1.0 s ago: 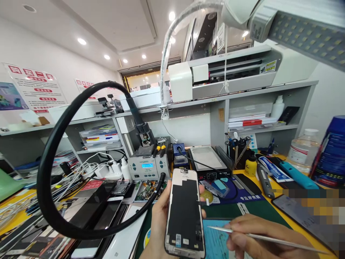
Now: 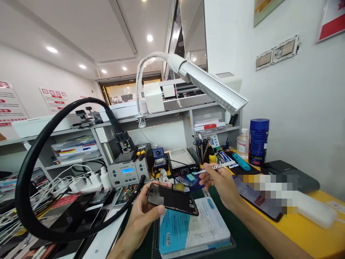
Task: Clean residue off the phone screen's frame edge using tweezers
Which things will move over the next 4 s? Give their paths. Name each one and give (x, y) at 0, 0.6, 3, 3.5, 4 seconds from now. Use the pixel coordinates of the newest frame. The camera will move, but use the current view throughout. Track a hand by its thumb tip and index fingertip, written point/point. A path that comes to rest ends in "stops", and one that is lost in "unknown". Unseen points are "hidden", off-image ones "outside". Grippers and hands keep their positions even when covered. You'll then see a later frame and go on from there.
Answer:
phone screen assembly: (172, 199) (182, 222) hidden hidden (178, 223)
metal tweezers: (216, 167) (209, 172) (203, 197) (202, 197) (199, 199)
left hand: (164, 201)/(162, 183) (167, 237)/(165, 213) unknown
right hand: (201, 165)/(199, 164) (196, 172)/(194, 176) (192, 200)/(197, 211) (190, 202)/(193, 210) (187, 205)/(188, 211)

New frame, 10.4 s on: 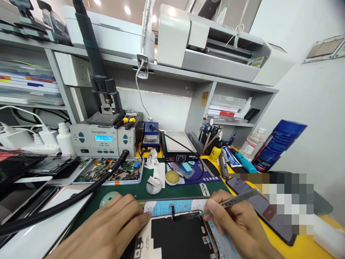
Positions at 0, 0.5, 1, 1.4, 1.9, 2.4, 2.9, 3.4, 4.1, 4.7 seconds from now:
phone screen assembly: hidden (182, 249) outside outside outside outside outside outside outside (181, 258)
metal tweezers: (226, 204) (255, 190) (276, 251) outside outside outside outside (279, 256) (270, 249) (252, 242)
right hand: (212, 199)/(227, 234) (235, 182)/(218, 180) outside/(222, 201) outside/(229, 219) outside/(221, 226) outside/(222, 234) outside/(220, 230) outside/(220, 215) outside/(218, 210) outside/(207, 204)

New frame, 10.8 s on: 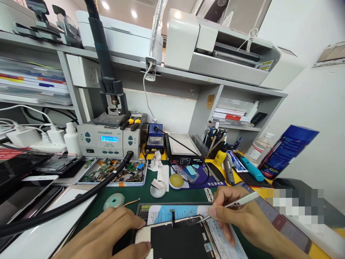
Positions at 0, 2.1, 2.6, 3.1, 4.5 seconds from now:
phone screen assembly: hidden hidden hidden outside (186, 222)
metal tweezers: (229, 206) (227, 211) (231, 209) (261, 198) (233, 216)
right hand: (208, 217)/(219, 216) (202, 219)/(215, 221) (205, 207)/(214, 216) (238, 179)/(215, 180) (217, 236)/(202, 188)

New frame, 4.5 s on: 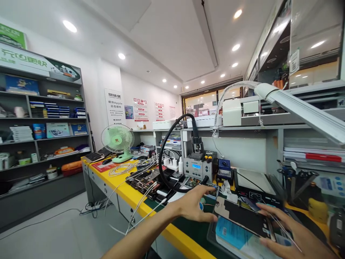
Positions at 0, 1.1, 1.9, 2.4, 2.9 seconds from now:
phone screen assembly: (243, 217) (224, 191) (213, 192) (232, 198) (242, 197)
metal tweezers: (286, 232) (308, 218) (296, 212) (290, 211) (295, 216)
left hand: (215, 210)/(217, 191) (210, 181)/(210, 182) (202, 187)/(202, 184) (217, 187)/(216, 184) (225, 186)/(223, 183)
right hand: (263, 230)/(258, 206) (275, 204)/(282, 192) (274, 201)/(280, 213) (265, 211)/(266, 193) (267, 214)/(267, 194)

